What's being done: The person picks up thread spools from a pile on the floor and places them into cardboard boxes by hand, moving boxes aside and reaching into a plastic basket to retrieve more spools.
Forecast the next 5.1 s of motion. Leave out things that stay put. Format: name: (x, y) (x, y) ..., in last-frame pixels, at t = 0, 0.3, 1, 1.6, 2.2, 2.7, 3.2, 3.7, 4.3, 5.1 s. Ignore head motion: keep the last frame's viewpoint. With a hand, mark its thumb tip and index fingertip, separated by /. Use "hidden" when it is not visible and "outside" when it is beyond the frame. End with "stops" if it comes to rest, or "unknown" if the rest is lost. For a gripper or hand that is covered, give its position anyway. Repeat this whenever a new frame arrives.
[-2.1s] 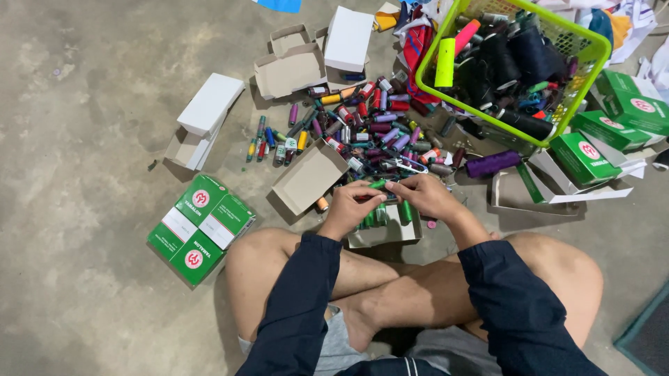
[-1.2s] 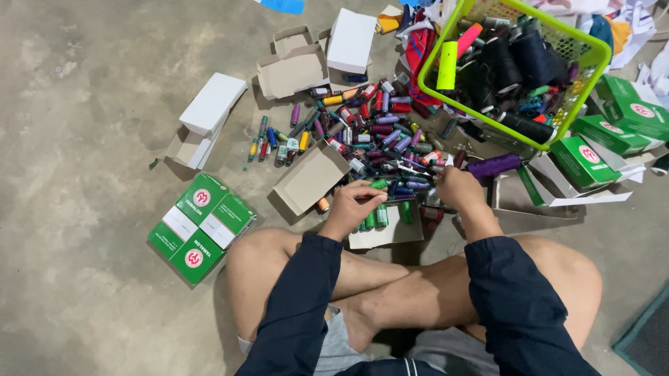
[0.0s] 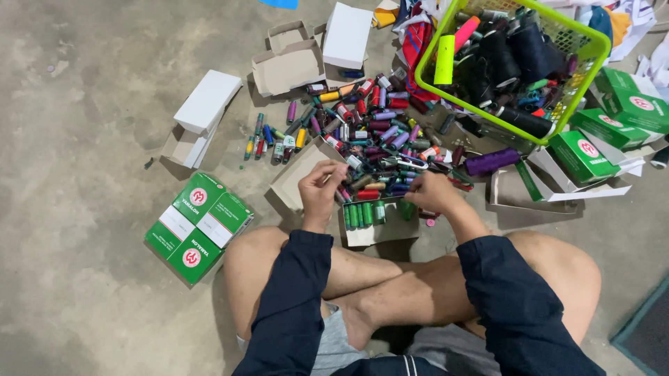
left hand: (346, 169)/(346, 168) (332, 168)/(332, 168) (355, 175)/(352, 173) (378, 198)/(376, 196) (357, 187)/(355, 189) (344, 181)/(346, 187) (361, 192)/(361, 186) (389, 221)/(388, 181) (377, 192)/(377, 190) (403, 225)/(403, 224)
right hand: (404, 198)/(410, 195) (386, 210)/(393, 204) (388, 215)/(391, 209) (374, 214)/(364, 190) (380, 201)/(375, 200) (389, 192)/(386, 188) (380, 199)/(379, 197) (375, 198)/(367, 204) (430, 159)/(419, 161) (389, 186)/(387, 185)

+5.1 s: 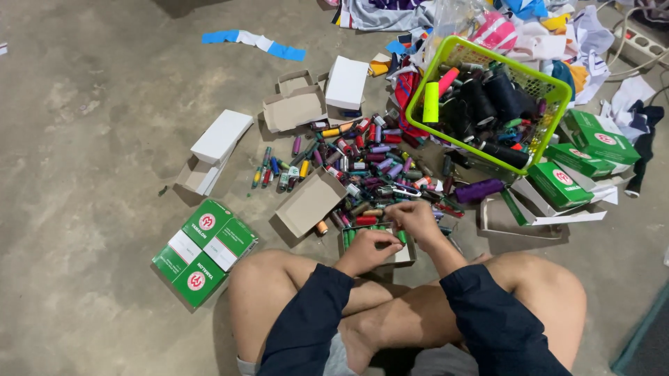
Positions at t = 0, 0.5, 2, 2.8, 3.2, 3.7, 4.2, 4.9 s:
left hand: (400, 246)/(401, 245) (384, 227)/(376, 200) (384, 147)/(386, 148) (411, 166)/(417, 158) (362, 207)/(362, 198) (372, 207)/(372, 193) (364, 200)/(366, 199) (344, 184)/(345, 181)
right hand: (387, 211)/(385, 210) (452, 177)/(458, 166) (521, 153)/(523, 154) (438, 162)/(437, 157) (464, 153)/(463, 149) (503, 157)/(503, 149) (523, 155)/(523, 149) (491, 153)/(488, 151)

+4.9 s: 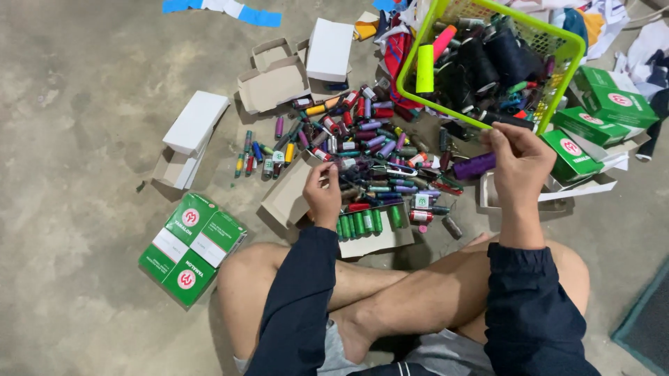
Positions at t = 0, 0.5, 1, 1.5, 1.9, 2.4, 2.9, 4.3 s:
left hand: (333, 168)/(334, 164) (447, 186)/(423, 140) (399, 149)/(410, 144) (377, 184)/(381, 177) (355, 192)/(357, 187) (364, 177)/(367, 181) (374, 189)/(381, 189) (347, 186)/(358, 187)
right hand: (496, 128)/(493, 125) (438, 163)/(434, 157) (492, 135)/(492, 125) (379, 192)/(376, 152) (378, 187)/(374, 179) (374, 189)/(369, 188) (367, 211)/(361, 208) (433, 174)/(439, 164)

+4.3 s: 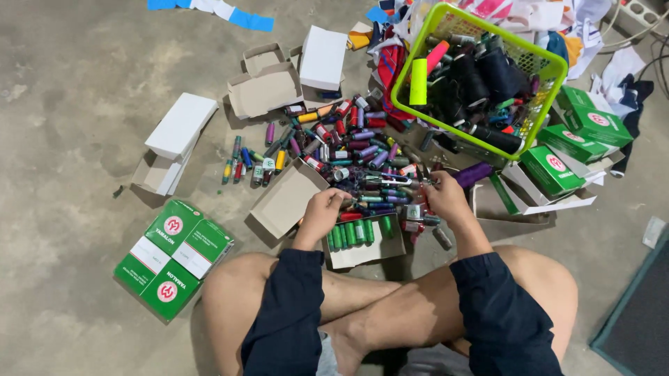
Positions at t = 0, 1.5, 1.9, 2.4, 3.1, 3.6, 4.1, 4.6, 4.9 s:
dark thread spool: (426, 178) (415, 170) (414, 172) (413, 170) stops
left hand: (340, 198)/(351, 198) (343, 199)/(355, 197) (343, 198)/(355, 197) (351, 204)/(363, 207) (352, 214)/(359, 219) stops
right hand: (425, 186)/(430, 176) (410, 154)/(410, 168) (407, 156)/(407, 170) (409, 152)/(406, 168) (409, 149)/(404, 165) stops

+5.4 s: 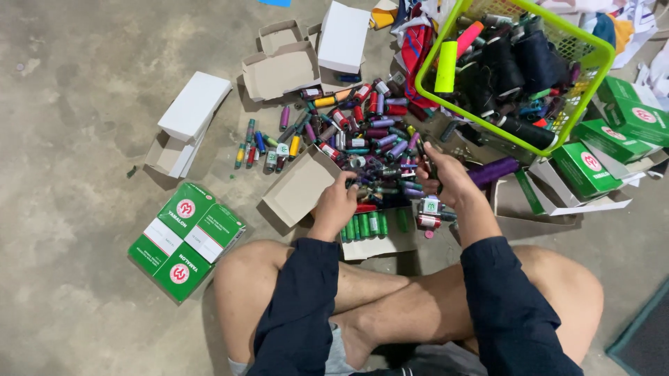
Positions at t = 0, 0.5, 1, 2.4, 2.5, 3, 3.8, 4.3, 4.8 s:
dark thread spool: (429, 164) (426, 173) (448, 150) (400, 173) (398, 175) (437, 177) (402, 176) (373, 189) (373, 192)
left hand: (356, 190)/(358, 178) (378, 181)/(383, 167) (351, 174)/(366, 163) (346, 175)/(360, 174) (344, 173)/(358, 172) (342, 172)/(356, 170) (333, 169)/(345, 163) (341, 177)/(353, 171) (342, 178)/(355, 175)
right hand: (425, 141)/(415, 160) (423, 148)/(413, 168) (452, 136)/(433, 153) (405, 150)/(390, 179) (403, 154)/(392, 179) (425, 176)/(427, 178) (416, 148)/(395, 182) (376, 168)/(365, 198) (373, 170)/(369, 203)

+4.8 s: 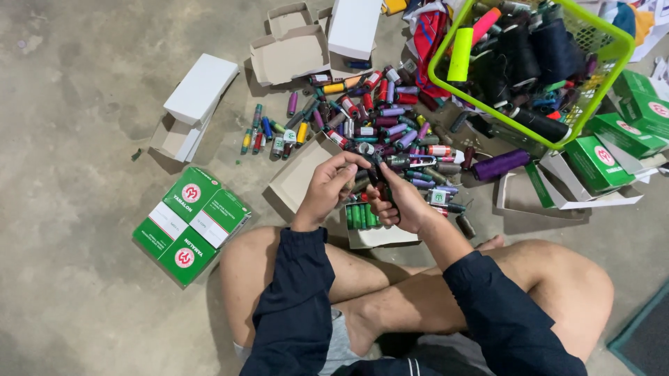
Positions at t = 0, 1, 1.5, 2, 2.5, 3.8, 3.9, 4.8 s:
dark thread spool: (382, 182) (388, 179) (403, 166) (422, 164) hidden hidden hidden hidden
left hand: (351, 166)/(365, 163) (357, 172)/(372, 171) (347, 166)/(361, 163) (356, 166)/(366, 155) (365, 168)/(362, 138) (362, 153)/(392, 153) (357, 152)/(387, 151) (357, 148)/(371, 145)
right hand: (382, 159)/(378, 193) (390, 153)/(379, 181) (408, 143)/(389, 170) (416, 170)/(419, 158) (395, 180)/(393, 146) (391, 158)/(391, 154) (395, 155)/(396, 149) (416, 139)/(411, 149)

